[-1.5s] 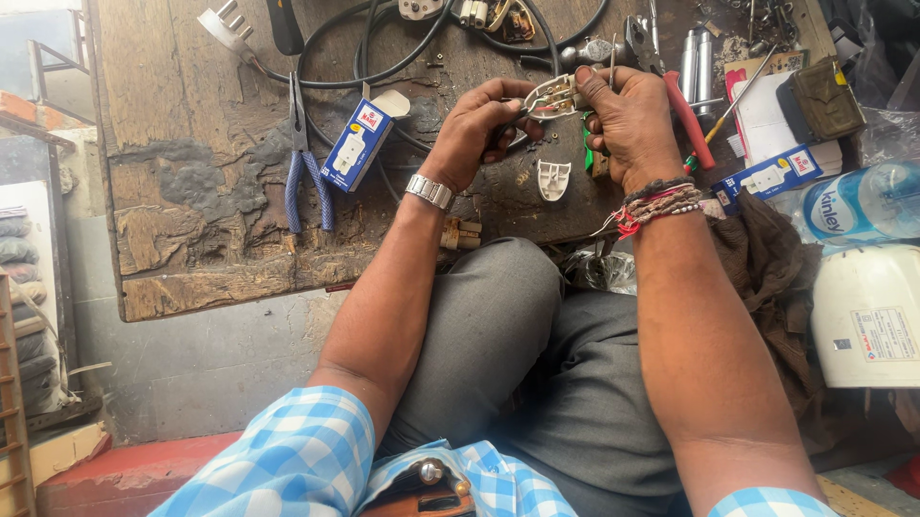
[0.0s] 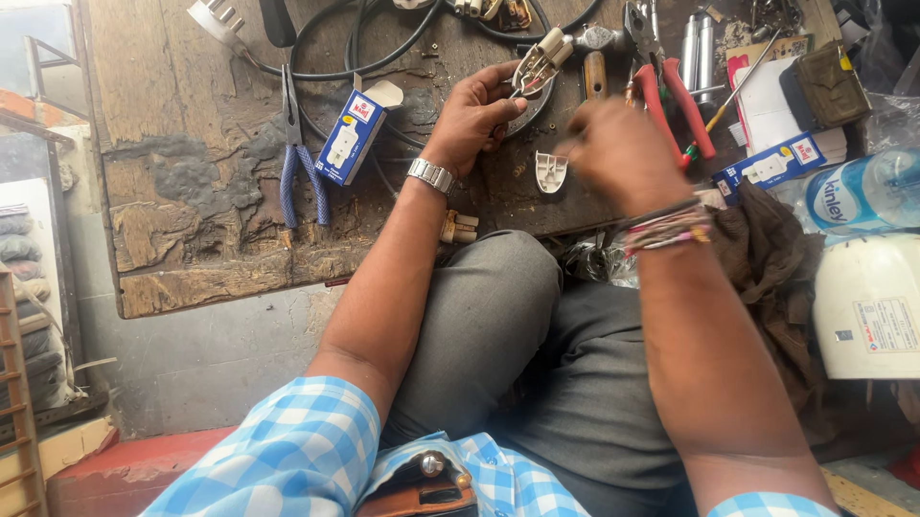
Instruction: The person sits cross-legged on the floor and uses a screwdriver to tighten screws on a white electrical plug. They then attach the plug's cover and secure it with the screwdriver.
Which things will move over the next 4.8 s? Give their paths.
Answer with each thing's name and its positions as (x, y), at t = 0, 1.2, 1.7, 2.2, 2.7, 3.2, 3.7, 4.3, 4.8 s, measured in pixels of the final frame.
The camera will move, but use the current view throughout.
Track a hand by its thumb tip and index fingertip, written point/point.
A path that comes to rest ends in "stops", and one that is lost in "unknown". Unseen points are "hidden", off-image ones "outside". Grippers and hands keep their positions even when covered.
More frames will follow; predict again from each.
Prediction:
white plug body with black cord: (540, 63) (544, 65) (542, 80) (566, 94) (570, 86) (573, 82) (555, 90) stops
white plug cover: (551, 172) (595, 107) (573, 85) (553, 98) stops
left hand: (523, 103)/(526, 65) (520, 101)/(527, 66) (527, 115)/(540, 79) (527, 124)/(547, 87) (540, 116)/(544, 94) stops
right hand: (560, 152)/(580, 123) (583, 132)/(601, 83) (566, 118)/(578, 61) (552, 126)/(552, 73) (552, 108)/(566, 50) (555, 99)/(567, 51) (565, 108)/(551, 72) (561, 109)/(548, 70) (550, 113)/(545, 68)

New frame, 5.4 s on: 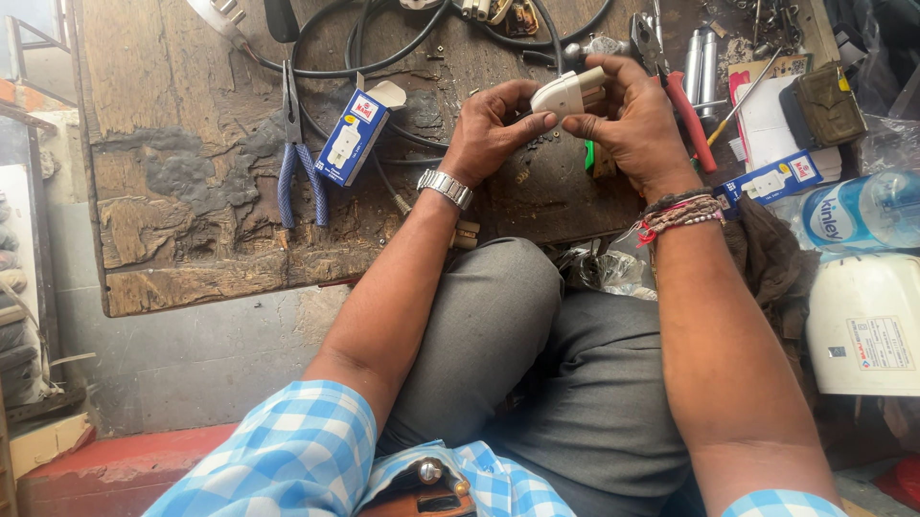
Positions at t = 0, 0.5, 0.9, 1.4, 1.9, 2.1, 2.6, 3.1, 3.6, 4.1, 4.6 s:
white plug body with black cord: (575, 92) (570, 80) (570, 84) (507, 42) (513, 43) (513, 45) (515, 45) (510, 44) (532, 61) (542, 73) (540, 78)
white plug cover: (556, 98) (549, 88) (551, 92) (504, 56) (510, 58) (510, 57) (512, 57) (508, 57) (530, 74) (537, 83) (535, 89)
left hand: (552, 120)/(549, 94) (547, 113)/(549, 90) (551, 119)/(549, 90) (506, 71)/(501, 59) (513, 71)/(506, 52) (514, 71)/(505, 53) (515, 71)/(506, 55) (512, 71)/(502, 53) (532, 84)/(524, 67) (536, 96)/(536, 80) (534, 102)/(534, 83)
right hand: (565, 117)/(585, 56) (561, 92)/(571, 65) (557, 101)/(566, 71) (599, 84)/(609, 73) (563, 82)/(566, 72) (552, 82)/(565, 63) (562, 81)/(559, 77) (551, 107)/(555, 84) (558, 102)/(569, 101) (575, 78)/(582, 75) (566, 98)/(569, 95)

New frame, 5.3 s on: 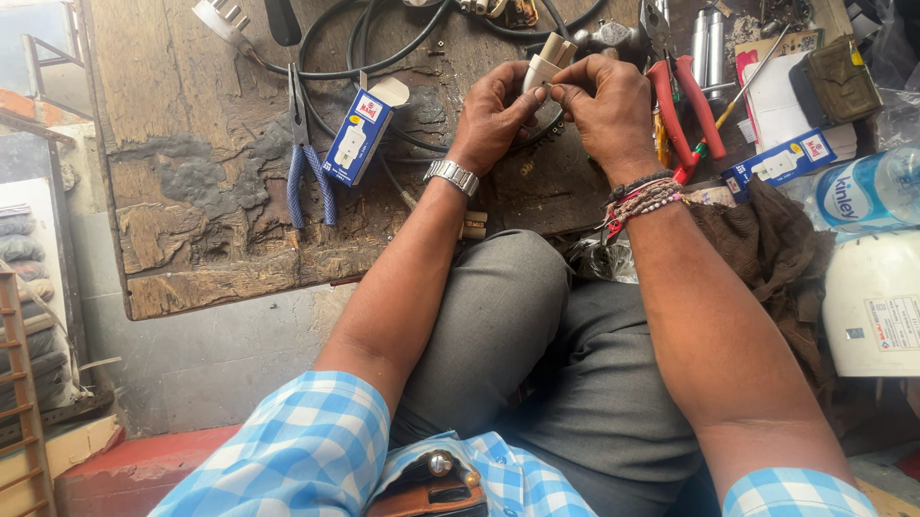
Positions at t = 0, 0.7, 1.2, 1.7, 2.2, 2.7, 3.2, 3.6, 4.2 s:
white plug body with black cord: (548, 66) (549, 66) (551, 76) (533, 59) (536, 60) (535, 62) (559, 89) (588, 113) (594, 126)
white plug cover: (540, 76) (540, 76) (547, 86) (529, 70) (533, 71) (532, 74) (548, 95) (579, 115) (585, 127)
left hand: (542, 91)/(541, 71) (545, 95)/(542, 73) (544, 97)/(544, 72) (524, 76)/(530, 67) (530, 78)/(532, 66) (529, 80)/(530, 63) (547, 103)/(545, 75) (569, 135)/(575, 94) (575, 139)/(580, 105)
right hand: (553, 85)/(557, 81) (545, 91)/(555, 84) (582, 84)/(600, 60) (574, 117)/(574, 107) (584, 136)/(565, 127) (567, 147)/(577, 132) (599, 78)/(603, 72) (596, 79)/(595, 71) (593, 108)/(595, 104)

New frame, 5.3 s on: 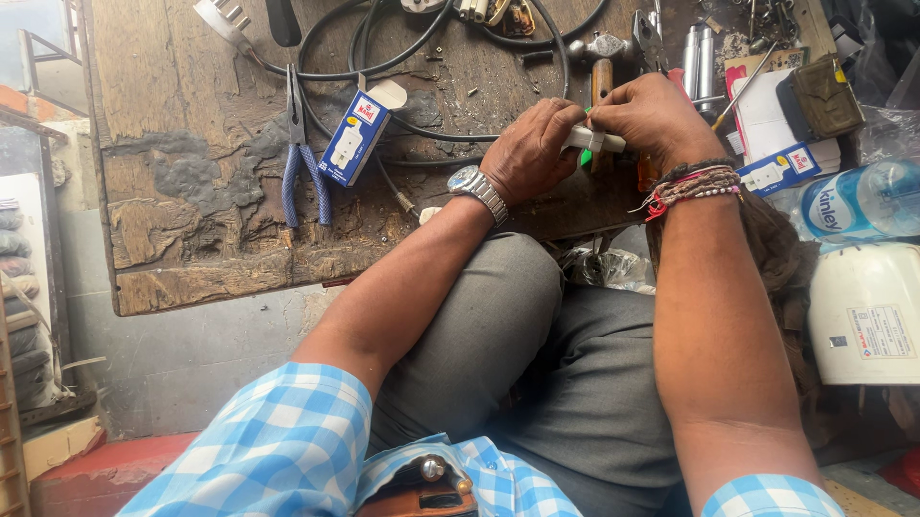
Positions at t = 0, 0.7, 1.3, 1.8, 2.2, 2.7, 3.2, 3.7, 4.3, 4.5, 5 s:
white plug body with black cord: (594, 139) (585, 137) (553, 66) (553, 74) (558, 76) (552, 70) (553, 65) (549, 60) (538, 58) stops
white plug cover: (584, 138) (580, 138) (546, 77) (547, 83) (552, 84) (547, 79) (548, 74) (546, 71) (535, 68) stops
small green-handled screwdriver: (590, 132) (590, 132) (590, 132) (590, 132) (590, 132) (590, 132) (590, 132) (590, 132) (578, 124) (591, 117) (588, 100)
left hand: (576, 150)/(580, 110) (572, 154)/(575, 121) (551, 95)/(548, 80) (547, 92)/(551, 86) (549, 92)/(554, 88) (545, 84)/(546, 82) (546, 80)/(548, 79) (544, 79)/(546, 74) (540, 84)/(537, 73) stops
right hand: (592, 115)/(596, 119) (601, 123)/(586, 120) (583, 88)/(589, 51) (565, 86)/(574, 37) (579, 72)/(577, 61) (679, 64)/(692, 48) (675, 98)/(672, 114) (671, 59)/(670, 68) (578, 80)/(580, 87) (587, 82)/(595, 75) (570, 106)/(577, 85)

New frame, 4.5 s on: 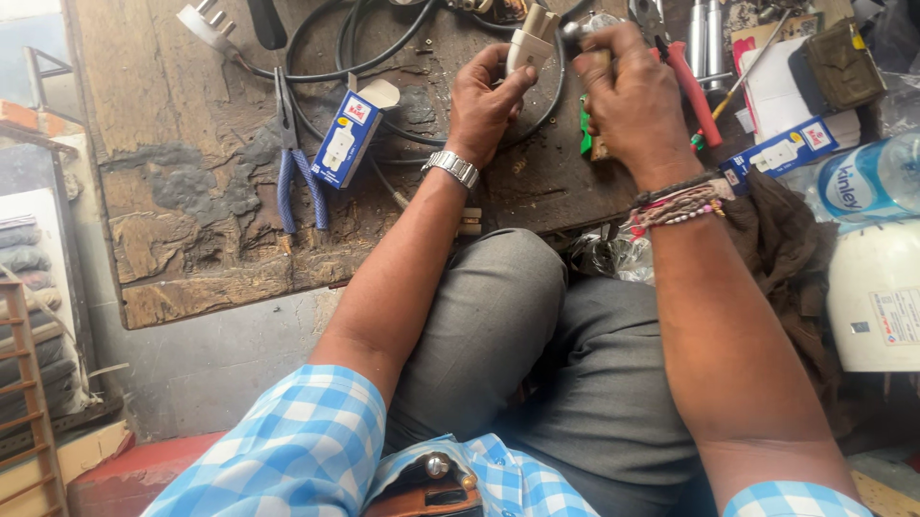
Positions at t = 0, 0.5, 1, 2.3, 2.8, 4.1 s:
small green-handled screwdriver: (585, 101) (581, 83) (579, 84) (572, 74) (560, 72) (561, 77)
right hand: (579, 64)/(588, 56) (563, 90)/(569, 68) (559, 89)/(568, 68) (574, 80)/(603, 59) (563, 78)/(596, 62) (565, 77)/(585, 71)

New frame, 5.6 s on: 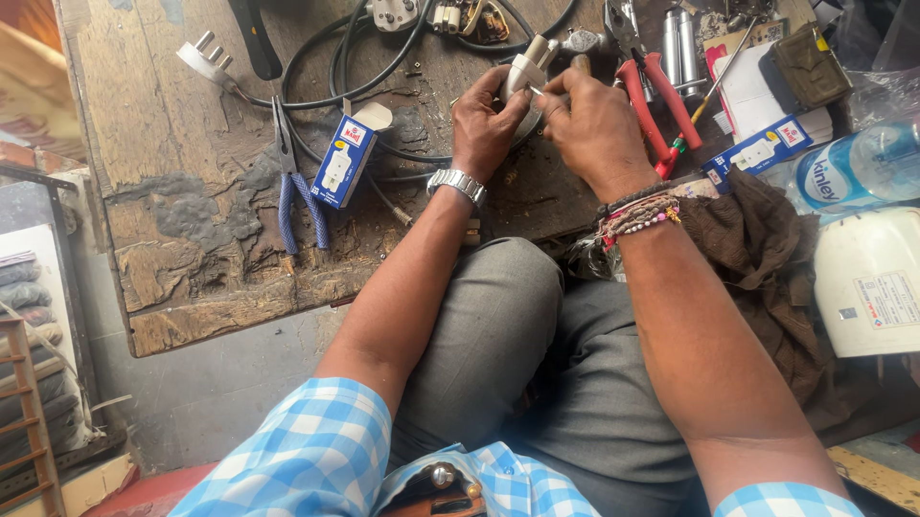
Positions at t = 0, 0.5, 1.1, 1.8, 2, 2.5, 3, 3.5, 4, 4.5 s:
white plug body with black cord: (528, 70) (528, 72) (536, 71) (545, 76) (544, 75) (545, 76) (546, 79) (540, 72) (540, 89) (570, 84)
white plug cover: (525, 79) (525, 79) (532, 78) (540, 83) (538, 83) (540, 83) (540, 86) (536, 81) (538, 94) (563, 90)
small green-handled screwdriver: (542, 95) (542, 93) (544, 98) (547, 103) (548, 102) (550, 102) (553, 107) (551, 104) (599, 54) (617, 27)
left hand: (526, 93)/(519, 70) (527, 94)/(520, 69) (530, 97)/(523, 70) (533, 102)/(528, 71) (536, 100)/(532, 71) (536, 101)/(528, 69) (538, 103)/(532, 71) (536, 95)/(532, 73) (542, 113)/(530, 75) (534, 116)/(530, 111)
right hand: (536, 102)/(551, 98) (545, 115)/(548, 97) (547, 114)/(548, 99) (549, 112)/(551, 100) (555, 108)/(554, 102) (551, 118)/(561, 116) (556, 110)/(550, 109) (554, 106)/(551, 111) (558, 52)/(559, 59) (595, 42)/(607, 32)

